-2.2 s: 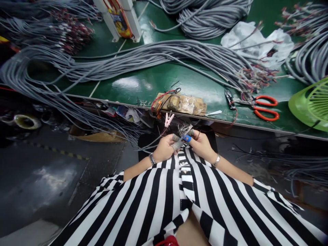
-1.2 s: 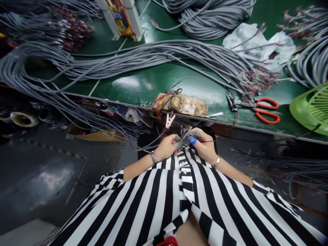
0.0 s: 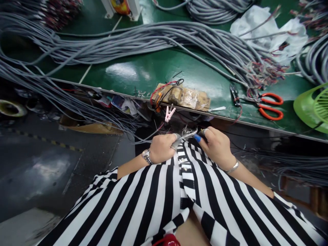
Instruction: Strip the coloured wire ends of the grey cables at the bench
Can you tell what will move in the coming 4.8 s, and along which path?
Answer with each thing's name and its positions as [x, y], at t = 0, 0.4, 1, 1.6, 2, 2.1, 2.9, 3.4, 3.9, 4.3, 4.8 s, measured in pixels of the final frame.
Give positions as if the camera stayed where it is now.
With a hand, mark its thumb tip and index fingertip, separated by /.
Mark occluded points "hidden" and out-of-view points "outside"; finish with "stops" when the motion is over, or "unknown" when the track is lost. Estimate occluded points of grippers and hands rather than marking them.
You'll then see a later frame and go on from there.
grey cable with exposed wire end: [180, 139] [180, 141] [179, 134] [181, 132] [179, 129] [178, 130] [178, 136] [167, 132] [171, 139] [172, 136] [171, 132]
left hand: [176, 142]/[176, 143] [177, 143]/[176, 145] [180, 137]/[179, 135] [187, 131]/[180, 131] [183, 129]/[178, 131] [182, 129]/[178, 132] [177, 137]/[179, 139] [167, 135]/[166, 140] [170, 142]/[172, 143] [173, 138]/[169, 133] [171, 132]/[169, 129]
right hand: [197, 136]/[203, 140] [195, 134]/[199, 139] [202, 136]/[198, 137] [191, 139]/[187, 137] [189, 147]/[185, 146] [197, 139]/[193, 137] [187, 134]/[186, 129] [194, 140]/[189, 135] [193, 130]/[184, 129] [183, 139]/[187, 138] [176, 151]/[180, 153]

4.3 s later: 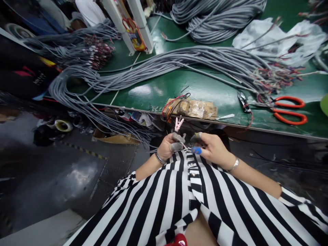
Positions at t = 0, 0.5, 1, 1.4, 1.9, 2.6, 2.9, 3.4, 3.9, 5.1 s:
grey cable with exposed wire end: [182, 143] [180, 141] [174, 138] [176, 138] [177, 139] [177, 139] [178, 139] [181, 140] [184, 141] [184, 140]
left hand: [182, 145]/[179, 141] [180, 140]/[179, 138] [173, 134]/[176, 142] [175, 137]/[178, 143] [176, 138]/[179, 142] [177, 138]/[179, 142] [178, 140]/[179, 141] [180, 142]/[181, 140] [183, 143]/[183, 141] [185, 140]/[183, 139]
right hand: [192, 147]/[196, 146] [186, 158]/[190, 160] [189, 140]/[192, 145] [187, 141]/[192, 145] [188, 142]/[192, 146] [188, 141]/[192, 145] [188, 141]/[192, 146] [196, 135]/[199, 143] [192, 141]/[195, 133] [190, 147]/[193, 141]

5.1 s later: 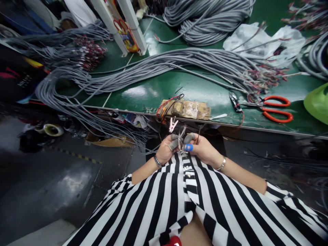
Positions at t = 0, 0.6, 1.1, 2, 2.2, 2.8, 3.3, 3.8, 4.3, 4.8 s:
grey cable with exposed wire end: [179, 141] [179, 141] [175, 145] [150, 137] [158, 142] [169, 158] [165, 136] [167, 134] [171, 136] [170, 144]
left hand: [179, 141]/[178, 140] [181, 143]/[181, 143] [171, 148]/[173, 148] [151, 136]/[151, 135] [158, 146]/[159, 142] [163, 159]/[168, 158] [166, 140]/[165, 135] [169, 137]/[169, 134] [172, 140]/[172, 139] [169, 145]/[170, 144]
right hand: [185, 148]/[187, 142] [196, 140]/[192, 133] [189, 137]/[189, 140] [174, 162]/[183, 166] [186, 143]/[182, 145] [186, 142]/[187, 145] [174, 121]/[176, 130] [174, 115]/[173, 129] [174, 116]/[172, 127] [180, 117]/[176, 129]

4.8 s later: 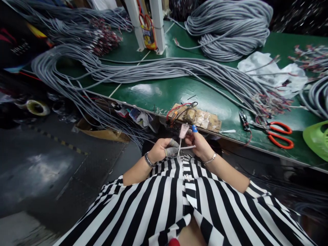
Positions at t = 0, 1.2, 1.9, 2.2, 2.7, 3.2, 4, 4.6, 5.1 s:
grey cable with exposed wire end: [179, 150] [180, 140] [165, 149] [169, 149] [164, 147] [171, 142] [175, 148] [177, 168] [179, 177]
left hand: [179, 151]/[178, 150] [182, 143]/[179, 142] [166, 152]/[164, 150] [170, 152]/[168, 149] [160, 150]/[164, 154] [172, 144]/[171, 141] [174, 150]/[174, 148] [176, 171]/[177, 169] [180, 177]/[179, 176]
right hand: [194, 125]/[186, 135] [189, 122]/[184, 134] [182, 149]/[176, 146] [173, 153]/[176, 154] [186, 148]/[184, 149] [193, 131]/[190, 142] [190, 130]/[192, 138] [186, 145]/[188, 153] [193, 149]/[194, 150]

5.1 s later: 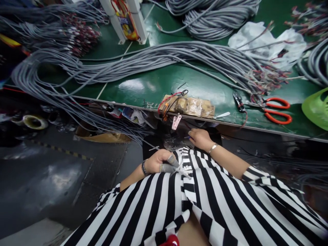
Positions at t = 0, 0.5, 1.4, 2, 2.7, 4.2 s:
grey cable with exposed wire end: [176, 169] [178, 161] [174, 156] [170, 156] [168, 135] [167, 150]
left hand: [176, 169]/[176, 168] [177, 164]/[176, 161] [173, 161]/[173, 159] [172, 159]/[171, 158] [166, 139]/[166, 136] [166, 154]/[167, 153]
right hand: [190, 139]/[191, 140] [187, 135]/[186, 141] [191, 135]/[196, 139] [179, 152]/[171, 151] [187, 117]/[184, 129] [185, 119]/[181, 130]

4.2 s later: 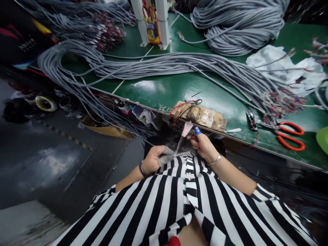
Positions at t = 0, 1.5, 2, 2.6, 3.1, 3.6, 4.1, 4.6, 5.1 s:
grey cable with exposed wire end: [174, 155] [179, 136] [182, 137] [171, 154] [154, 154] [172, 163] [177, 160] stops
left hand: [173, 159]/[174, 158] [177, 138]/[178, 136] [180, 140]/[181, 138] [169, 155]/[170, 154] [153, 156]/[156, 158] [172, 163]/[171, 161] [180, 161]/[177, 161] stops
right hand: [197, 127]/[190, 137] [190, 125]/[190, 132] [190, 123]/[185, 131] [195, 129]/[187, 134] [179, 148]/[177, 145] [184, 157]/[183, 154] [196, 156]/[194, 158] [192, 159]/[192, 156] [191, 159]/[191, 157]

